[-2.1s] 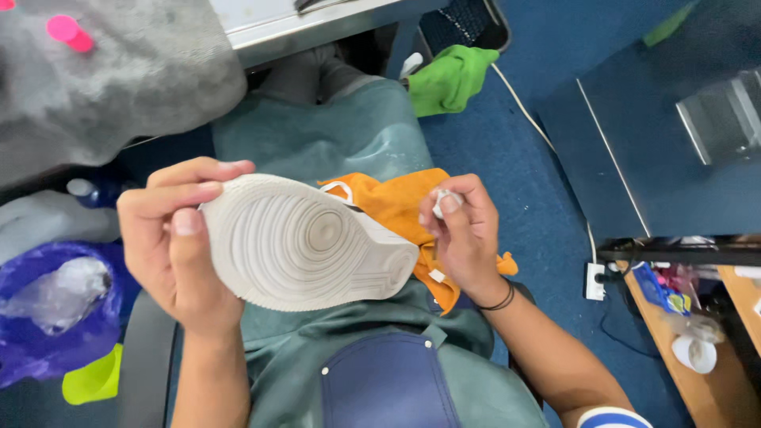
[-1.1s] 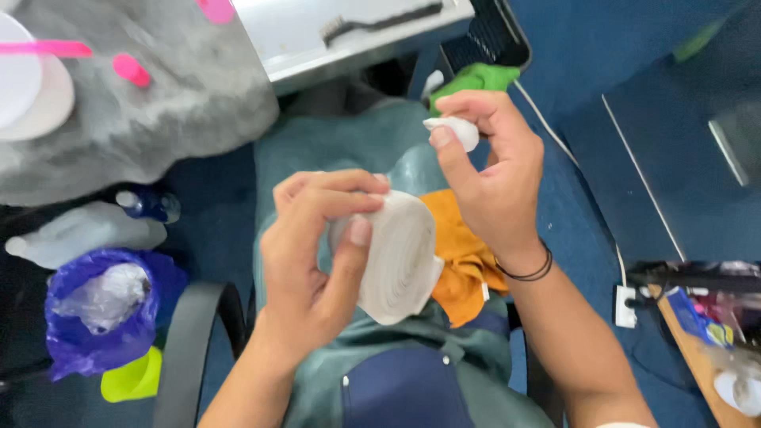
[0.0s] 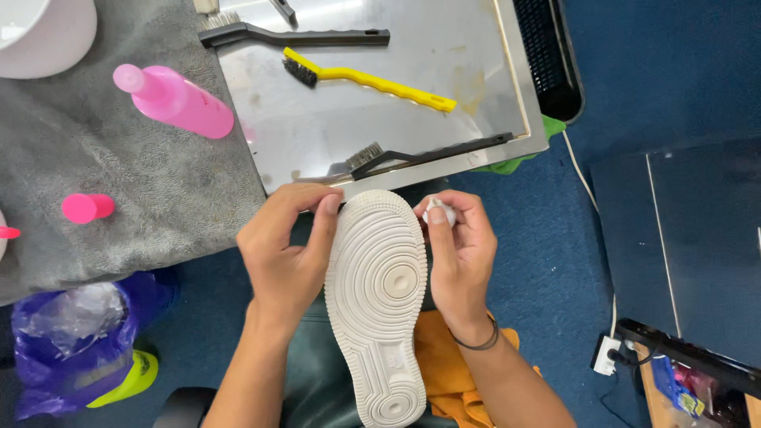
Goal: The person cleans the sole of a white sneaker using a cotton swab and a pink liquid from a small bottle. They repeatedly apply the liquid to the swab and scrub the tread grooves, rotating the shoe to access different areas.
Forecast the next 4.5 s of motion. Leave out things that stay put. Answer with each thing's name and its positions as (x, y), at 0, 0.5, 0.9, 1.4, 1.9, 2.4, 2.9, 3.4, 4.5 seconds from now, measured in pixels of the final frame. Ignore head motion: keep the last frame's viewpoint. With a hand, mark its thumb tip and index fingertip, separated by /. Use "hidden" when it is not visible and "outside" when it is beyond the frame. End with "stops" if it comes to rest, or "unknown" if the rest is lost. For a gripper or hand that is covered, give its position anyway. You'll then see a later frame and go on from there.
white sneaker: (378, 303) (378, 334) stops
pink bottle: (178, 102) (174, 98) (378, 174) (423, 185) (408, 231) (448, 255) (433, 243) (469, 241) (490, 246)
white cotton wad: (440, 213) (474, 213) (464, 255) (487, 265) (510, 250) (522, 253) (508, 240) (528, 251) (576, 260)
thin metal spatula tool: hidden hidden hidden hidden hidden hidden (512, 268) (592, 285) (628, 282)
left hand: (335, 191)/(339, 196) (234, 100)/(202, 62) (405, 159)/(409, 130) (442, 155)/(477, 152) (473, 224)/(454, 206) (508, 258)/(513, 249) (497, 253)/(503, 228) (549, 281)/(542, 211) (549, 268)/(551, 255)
right hand: (436, 207)/(432, 199) (467, 207)/(466, 210) (449, 249)/(442, 251) (472, 263)/(467, 259) (535, 240)/(479, 217) (514, 283)/(543, 171) (507, 273)/(518, 187) (524, 255)/(513, 264) (624, 253)/(577, 263)

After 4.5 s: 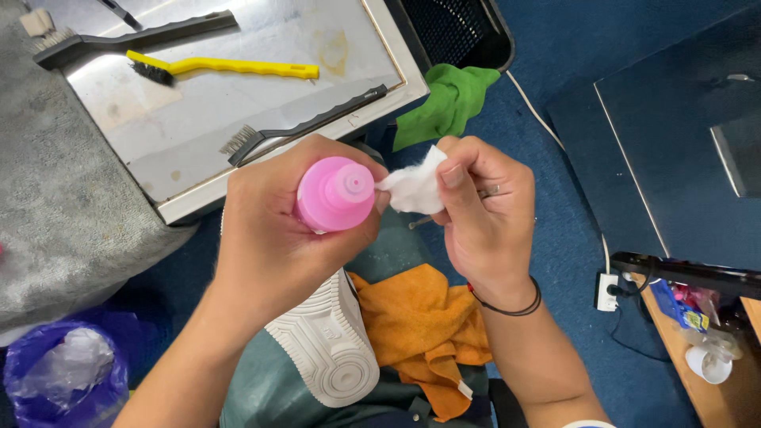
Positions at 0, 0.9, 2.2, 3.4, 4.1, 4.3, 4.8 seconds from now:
pink bottle: (337, 194) (277, 179) (358, 241) (376, 246) (360, 224) (372, 218) (376, 211)
white cotton wad: (415, 187) (394, 187) (440, 246) (432, 248) (431, 235) (442, 243) (455, 225)
thin metal spatula tool: (476, 196) (463, 226) hidden hidden hidden hidden hidden
left hand: (385, 200)/(380, 186) (365, 201)/(347, 191) (424, 244)/(417, 221) (438, 253)/(433, 226) (423, 226)/(404, 202) (398, 205)/(399, 187) (390, 201)/(403, 193)
right hand: (450, 168)/(440, 193) (443, 237)/(460, 126) (453, 242)/(434, 238) (448, 240)/(430, 245) (454, 232)/(439, 230) (458, 236)/(444, 235) (457, 209)/(429, 220)

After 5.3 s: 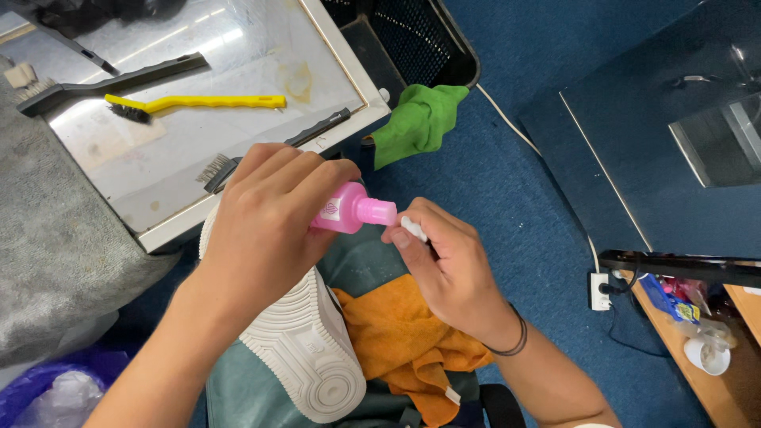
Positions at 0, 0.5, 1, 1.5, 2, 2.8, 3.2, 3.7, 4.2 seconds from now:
white sneaker: (301, 335) (301, 335) (301, 335) (301, 335) (301, 335) (301, 335) (201, 261) (191, 273) (205, 316)
pink bottle: (342, 208) (341, 202) (337, 199) (324, 193) (91, 150) (66, 173) stops
white cotton wad: (413, 228) (406, 235) (403, 239) (400, 229) (378, 255) (349, 249) (315, 224) (314, 232) (323, 281)
thin metal spatula tool: hidden hidden hidden hidden hidden hidden (379, 198) (378, 211) (407, 246)
left hand: (346, 192)/(352, 182) (312, 150)/(356, 161) (324, 149)/(363, 157) (328, 166)/(337, 163) (123, 159)/(93, 136) (51, 196)/outside (215, 181)/(232, 177) (193, 194)/(224, 192) (207, 240)/(215, 239)
right hand: (398, 234)/(385, 243) (390, 238)/(375, 248) (385, 241)/(369, 250) (387, 233)/(376, 251) (387, 243)/(367, 255) (353, 237)/(354, 233) (325, 221)/(321, 229) (322, 229)/(321, 237) (334, 275)/(331, 288)

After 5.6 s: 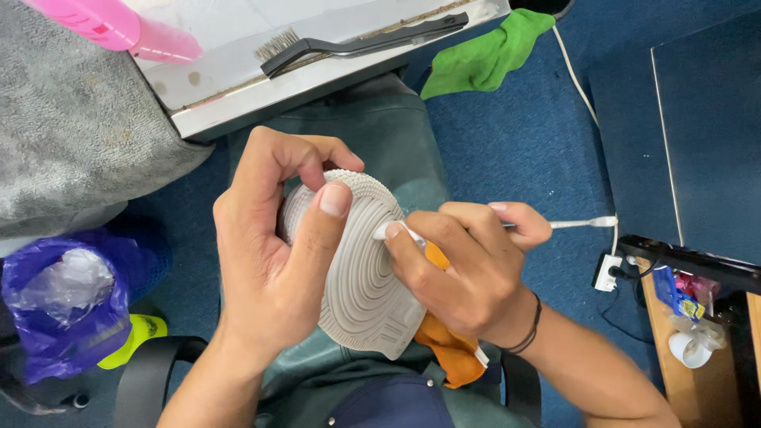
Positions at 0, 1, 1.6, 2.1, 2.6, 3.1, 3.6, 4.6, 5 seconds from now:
white sneaker: (357, 262) (365, 263) (360, 264) (360, 265) (360, 262) (362, 264) (358, 263) (356, 283) (357, 275)
white cotton wad: (390, 232) (433, 220) (408, 215) (433, 200) (397, 217) (399, 216) (433, 183) (402, 233) (396, 240)
thin metal spatula tool: (511, 226) (561, 224) (546, 214) (582, 154) (530, 188) (536, 197) (591, 195) (559, 234) (559, 226)
left hand: (335, 188)/(319, 188) (360, 185)/(337, 186) (347, 188)/(329, 189) (342, 190)/(322, 193) (342, 184)/(325, 185) (349, 185)/(329, 189) (343, 192)/(320, 187) (339, 228)/(316, 213) (348, 222)/(321, 206)
right hand: (399, 241)/(394, 236) (438, 207)/(418, 215) (425, 205)/(414, 215) (448, 178)/(477, 218) (409, 204)/(406, 214) (422, 203)/(409, 215) (458, 171)/(452, 191) (427, 228)/(417, 236) (431, 238)/(410, 239)

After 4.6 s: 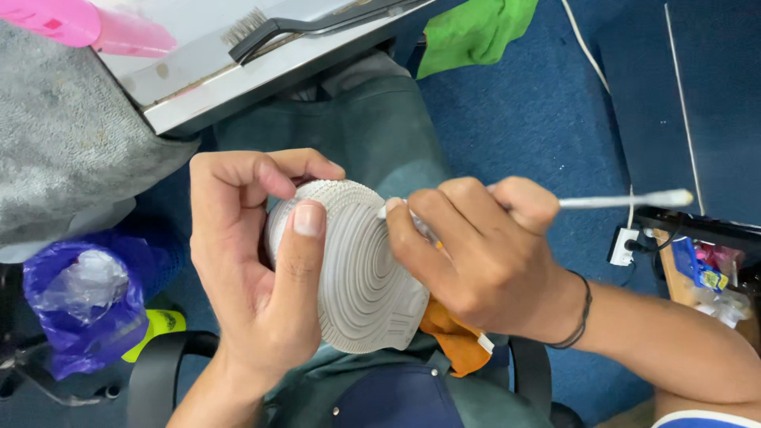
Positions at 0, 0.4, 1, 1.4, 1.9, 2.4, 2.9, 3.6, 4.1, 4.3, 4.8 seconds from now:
white sneaker: (351, 266) (350, 261) (342, 263) (335, 264) (328, 259) (302, 260) (265, 270) (274, 277) (283, 297) (287, 303) (301, 335)
white cotton wad: (385, 212) (379, 220) (373, 249) (370, 247) (363, 270) (379, 271) (391, 254) (361, 250) (369, 280) (373, 282) (371, 322)
thin metal spatula tool: (553, 203) (552, 193) (543, 238) (542, 227) (528, 275) (520, 237) (501, 225) (482, 222) (506, 290) (510, 272) (517, 316)
left hand: (306, 210)/(286, 196) (315, 202)/(290, 187) (313, 193)/(287, 180) (308, 192)/(285, 176) (291, 181)/(269, 173) (237, 182)/(221, 175) (185, 185)/(161, 177) (166, 233)/(150, 215) (199, 264)/(179, 250) (214, 284)/(181, 261) (233, 329)/(189, 308)
right hand: (411, 205)/(403, 214) (414, 215)/(395, 218) (384, 271)/(379, 262) (382, 269)/(379, 260) (371, 299)/(375, 291) (401, 270)/(383, 276) (395, 250)/(402, 265) (376, 246)/(363, 258) (391, 279)/(375, 281) (394, 281)/(380, 282) (382, 322)/(376, 321)

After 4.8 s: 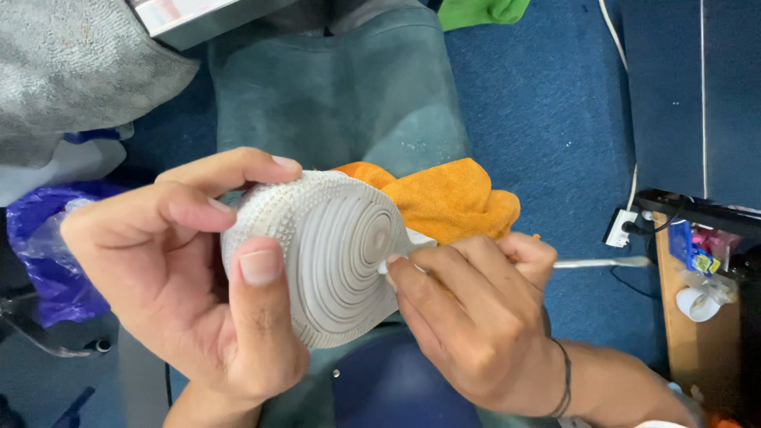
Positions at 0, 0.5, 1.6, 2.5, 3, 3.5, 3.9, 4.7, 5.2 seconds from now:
white sneaker: (323, 256) (323, 266) (326, 260) (329, 265) (339, 253) (334, 239) (336, 247) (332, 252) (327, 247)
white cotton wad: (386, 266) (411, 245) (393, 220) (380, 212) (441, 191) (397, 200) (388, 203) (375, 234) (366, 230)
thin metal spatula tool: (547, 264) (551, 232) (567, 194) (544, 213) (541, 194) (539, 175) (549, 212) (548, 212) (539, 204)
left hand: (250, 236)/(198, 216) (246, 246)/(191, 222) (219, 240)/(173, 210) (241, 246)/(185, 215) (234, 233)/(178, 205) (246, 220)/(193, 190) (266, 232)/(210, 198) (267, 227)/(209, 196) (254, 219)/(195, 183)
right hand: (399, 267)/(392, 266) (417, 240)/(401, 246) (404, 202)/(403, 210) (407, 203)/(394, 209) (440, 199)/(413, 181) (410, 201)/(406, 196) (416, 204)/(398, 200) (410, 257)/(387, 227) (403, 242)/(379, 221)

